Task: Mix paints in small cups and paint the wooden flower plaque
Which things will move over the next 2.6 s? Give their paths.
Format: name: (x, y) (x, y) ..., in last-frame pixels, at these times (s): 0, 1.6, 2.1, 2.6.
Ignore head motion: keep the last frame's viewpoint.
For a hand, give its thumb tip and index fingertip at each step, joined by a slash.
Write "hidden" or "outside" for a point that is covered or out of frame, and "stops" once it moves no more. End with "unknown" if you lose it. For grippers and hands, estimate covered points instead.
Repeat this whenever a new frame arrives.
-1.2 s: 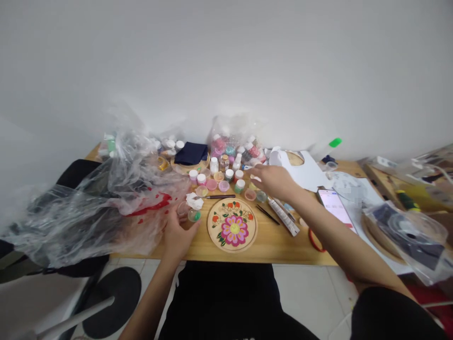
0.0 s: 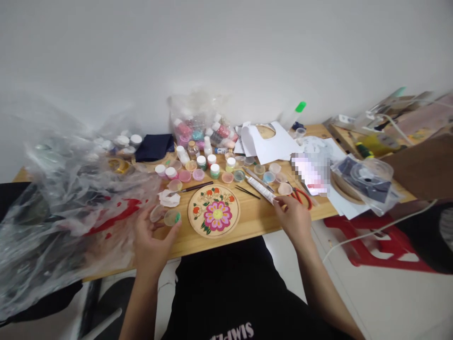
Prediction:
clear plastic pipette: hidden (270, 152) (248, 150) (248, 145)
left hand: (180, 221)/(155, 205) (182, 216)/(161, 201) (171, 219)/(153, 204) (170, 222)/(152, 209)
right hand: (275, 203)/(272, 202) (268, 154)/(266, 150) (246, 145)/(246, 147) (243, 144)/(243, 143)

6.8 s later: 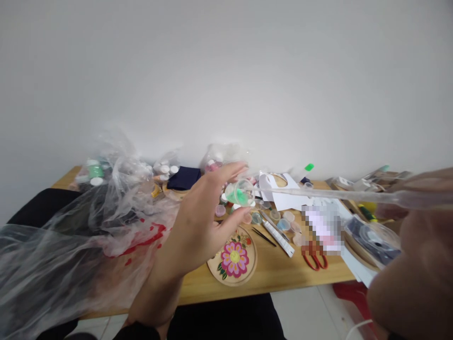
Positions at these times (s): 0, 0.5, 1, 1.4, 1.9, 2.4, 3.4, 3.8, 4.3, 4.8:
clear lidded cup of green paint: (240, 195) (244, 195) (247, 190) (256, 192) (250, 185) (224, 174) (211, 173) (220, 175) (204, 186) (202, 241)
clear plastic pipette: hidden hidden (352, 242) (317, 247) (312, 242) hidden hidden hidden hidden hidden
palette knife with dark wooden handle: hidden hidden (220, 221) (220, 221) (220, 221) (220, 221) (219, 222) (253, 230) (243, 228) (246, 243)
left hand: (243, 204)/(244, 166) (244, 203)/(249, 168) (246, 203)/(249, 161) (250, 203)/(262, 165) (244, 201)/(257, 160) (225, 185)/(222, 147) (220, 185)/(208, 146) (235, 189)/(215, 148) (219, 196)/(197, 160) (208, 250)/(196, 223)

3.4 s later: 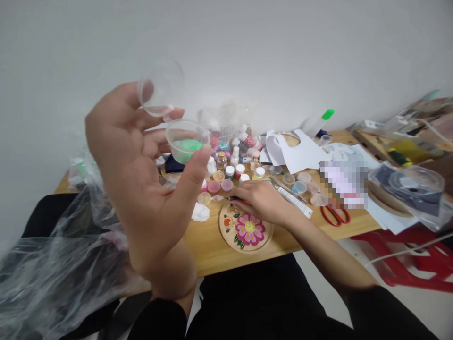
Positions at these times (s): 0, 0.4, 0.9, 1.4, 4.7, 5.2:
clear lidded cup of green paint: (188, 143) (200, 142) (185, 164) (210, 224) (252, 163) (253, 163)
palette knife with dark wooden handle: (226, 198) (266, 205) (254, 201) (259, 219) hidden (370, 163)
left hand: (209, 158)/(162, 91) (230, 160)/(178, 94) (210, 174)/(161, 127) (218, 231)/(199, 206) (254, 177)/(259, 135) (255, 177)/(260, 136)
right hand: (232, 201)/(228, 198) (267, 193)/(254, 203) (248, 204)/(241, 201) (257, 225)/(256, 217) unknown

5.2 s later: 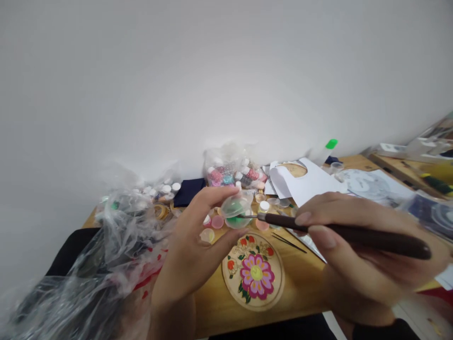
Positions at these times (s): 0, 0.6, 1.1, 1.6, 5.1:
right hand: (302, 227)/(301, 233) (298, 226)/(302, 232) (296, 220)/(300, 229) (302, 223)/(304, 229) unknown

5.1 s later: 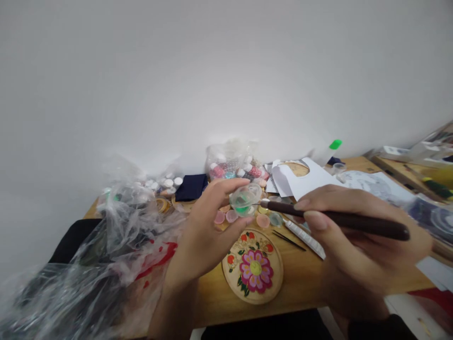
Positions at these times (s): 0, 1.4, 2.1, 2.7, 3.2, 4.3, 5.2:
clear lidded cup of green paint: (243, 203) (235, 261) (198, 284) (232, 253) (247, 244) (262, 241) (268, 240)
palette knife with dark wooden handle: hidden (257, 259) (220, 296) (264, 266) (295, 254) (317, 255) (332, 252)
left hand: (248, 216)/(250, 183) (241, 273)/(238, 237) (208, 298)/(200, 261) (240, 267)/(232, 239) (255, 257)/(253, 231) (270, 255)/(268, 230) (274, 250)/(275, 225)

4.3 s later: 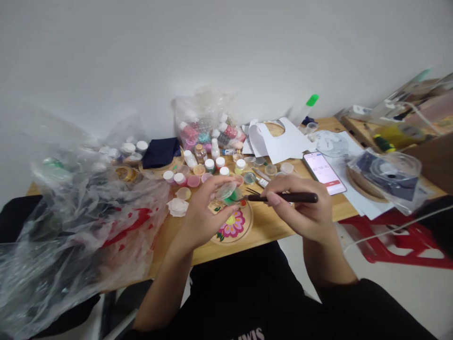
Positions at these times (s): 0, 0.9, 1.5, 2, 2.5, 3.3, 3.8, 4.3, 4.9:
clear lidded cup of green paint: (230, 195) (235, 193) (237, 192) (237, 192) (233, 184) (215, 149) (215, 147) (215, 143) (217, 143)
palette knife with dark wooden handle: (276, 197) (289, 193) (290, 197) (287, 201) (291, 190) (313, 123) (311, 133) (303, 131) (299, 134)
left hand: (237, 206)/(236, 183) (242, 201)/(242, 178) (243, 201)/(244, 180) (243, 202)/(244, 178) (239, 193)/(242, 171) (232, 164)/(220, 121) (232, 165)/(222, 123) (232, 159)/(220, 122) (234, 156)/(227, 124)
right hand: (267, 196)/(266, 202) (279, 193)/(276, 196) (280, 198)/(279, 201) (277, 201)/(278, 205) (279, 188)/(278, 194) (319, 98)/(290, 131) (294, 129)/(260, 140) (281, 130)/(263, 133) (253, 147)/(252, 130)

